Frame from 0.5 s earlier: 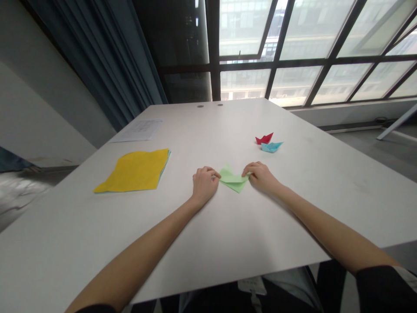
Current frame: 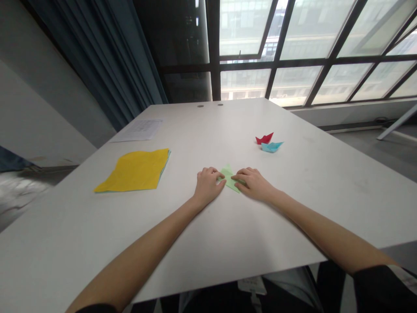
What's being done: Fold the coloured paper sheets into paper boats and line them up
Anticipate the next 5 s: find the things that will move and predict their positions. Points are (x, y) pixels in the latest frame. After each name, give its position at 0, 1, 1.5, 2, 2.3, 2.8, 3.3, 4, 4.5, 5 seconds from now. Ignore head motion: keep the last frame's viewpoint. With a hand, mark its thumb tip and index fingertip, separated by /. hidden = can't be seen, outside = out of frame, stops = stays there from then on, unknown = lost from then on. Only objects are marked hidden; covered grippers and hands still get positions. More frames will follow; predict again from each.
light green origami paper: (231, 180) (232, 180) (232, 183) (232, 183) (232, 180) (233, 163) (233, 164) (231, 176) (224, 173) (231, 178)
left hand: (225, 180)/(224, 179) (217, 179)/(221, 177) (220, 182)/(224, 182) (225, 180)/(224, 178) (225, 178)/(224, 179) (231, 179)/(233, 178) (234, 184)/(233, 164) (231, 174)/(226, 169) (229, 176)/(222, 166) (228, 182)/(227, 170)
right hand: (236, 184)/(232, 179) (237, 186)/(238, 178) (241, 183)/(235, 182) (242, 191)/(236, 193) (237, 189)/(236, 189) (236, 173)/(232, 167) (235, 174)/(233, 169) (234, 180)/(232, 174) (232, 186)/(228, 175) (239, 179)/(231, 171)

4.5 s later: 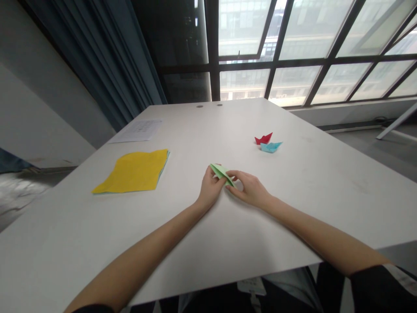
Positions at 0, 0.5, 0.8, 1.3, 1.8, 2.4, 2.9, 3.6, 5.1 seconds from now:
light green origami paper: (222, 174) (230, 179) (232, 180) (229, 176) (230, 178) (231, 182) stops
left hand: (227, 177)/(221, 167) (227, 182)/(225, 171) (224, 180)/(227, 173) (224, 172)/(224, 170) (227, 175)/(228, 174) (226, 183)/(230, 182) (231, 192)/(232, 176) (229, 187)/(231, 183) (219, 181)/(230, 179)
right hand: (231, 186)/(227, 176) (238, 180)/(230, 172) (242, 176)/(234, 170) (237, 172)/(232, 167) (236, 174)/(233, 171) (238, 180)/(233, 177) (236, 189)/(232, 177) (238, 183)/(235, 181) (242, 178)/(234, 177)

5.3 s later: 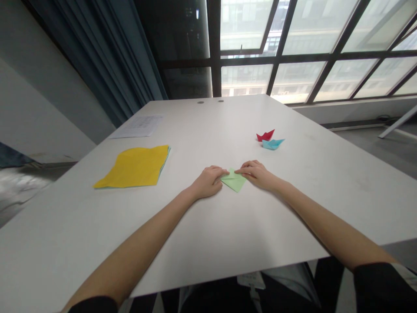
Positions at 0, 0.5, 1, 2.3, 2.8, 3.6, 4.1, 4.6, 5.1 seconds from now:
light green origami paper: (234, 180) (233, 173) (234, 171) (234, 181) (232, 180) (232, 170) (229, 175) (232, 174) (232, 170)
left hand: (219, 181)/(230, 174) (222, 173)/(224, 171) (222, 172)/(225, 168) (231, 184)/(231, 184) (235, 185)/(225, 182) (233, 175)/(229, 174) (229, 171)/(226, 169) (227, 171)/(228, 167) (227, 169)/(231, 167)
right hand: (243, 174)/(235, 173) (246, 174)/(236, 172) (244, 169)/(241, 167) (239, 180)/(239, 181) (238, 180)/(237, 177) (238, 175)/(238, 173) (233, 175)/(231, 170) (237, 174)/(232, 166) (238, 168)/(235, 164)

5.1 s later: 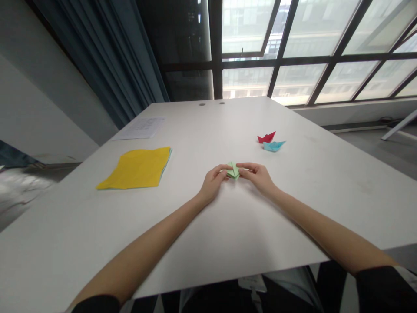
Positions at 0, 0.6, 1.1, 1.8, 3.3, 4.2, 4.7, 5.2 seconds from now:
light green origami paper: (233, 172) (233, 174) (235, 180) (235, 181) (235, 169) (234, 174) (231, 176) (239, 175)
left hand: (228, 172)/(233, 170) (232, 174)/(230, 167) (232, 173)/(233, 174) (232, 173)/(232, 173) (231, 171)/(230, 165) (232, 172)/(228, 167) (230, 171)/(228, 167) (237, 178)/(235, 175)
right hand: (240, 171)/(237, 166) (237, 174)/(237, 169) (238, 171)/(238, 172) (240, 175)/(240, 176) (240, 170)/(239, 170) (239, 173)/(238, 176) (237, 174)/(237, 179) (239, 169)/(240, 167)

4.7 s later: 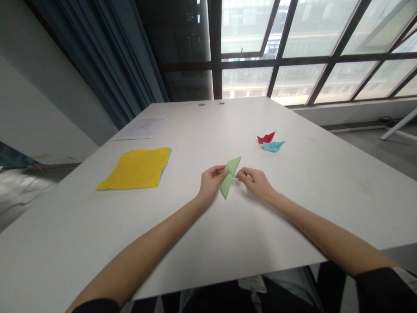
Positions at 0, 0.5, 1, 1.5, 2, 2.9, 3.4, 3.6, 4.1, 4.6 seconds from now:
light green origami paper: (230, 177) (239, 175) (240, 177) (232, 169) (234, 167) (238, 182) (238, 181) (238, 181) (275, 159) (277, 157)
left hand: (230, 172)/(228, 167) (236, 179)/(234, 176) (238, 181)/(236, 179) (231, 172)/(228, 172) (231, 172)/(227, 168) (236, 185)/(236, 180) (237, 183)/(235, 176) (239, 184)/(233, 172) (239, 191)/(234, 175) (240, 191)/(235, 176)
right hand: (237, 175)/(236, 180) (239, 170)/(239, 168) (242, 166)/(241, 168) (238, 171)/(238, 169) (240, 171)/(240, 173) (240, 185)/(241, 180) (243, 182)/(243, 182) (245, 180)/(244, 181) (280, 158)/(275, 158) (281, 155)/(277, 156)

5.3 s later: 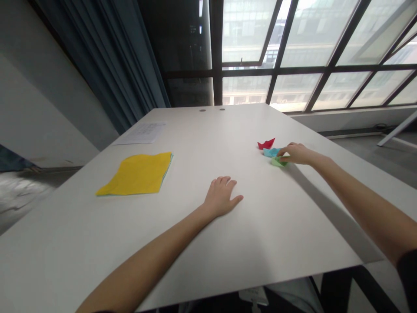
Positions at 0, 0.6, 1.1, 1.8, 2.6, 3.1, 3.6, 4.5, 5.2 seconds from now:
yellow paper sheet: (139, 174) (139, 174) (139, 174) (139, 174) (141, 166) (161, 137) (234, 172) stops
left hand: (242, 197)/(238, 184) (227, 188)/(227, 173) (230, 189)/(228, 174) (201, 173)/(196, 167) (158, 173)/(154, 175) (167, 143)/(162, 143) (233, 196)/(230, 197) (212, 175)/(206, 166) (211, 177)/(209, 161)
right hand: (280, 158)/(277, 157) (242, 185)/(235, 170) (243, 186)/(237, 172) unknown

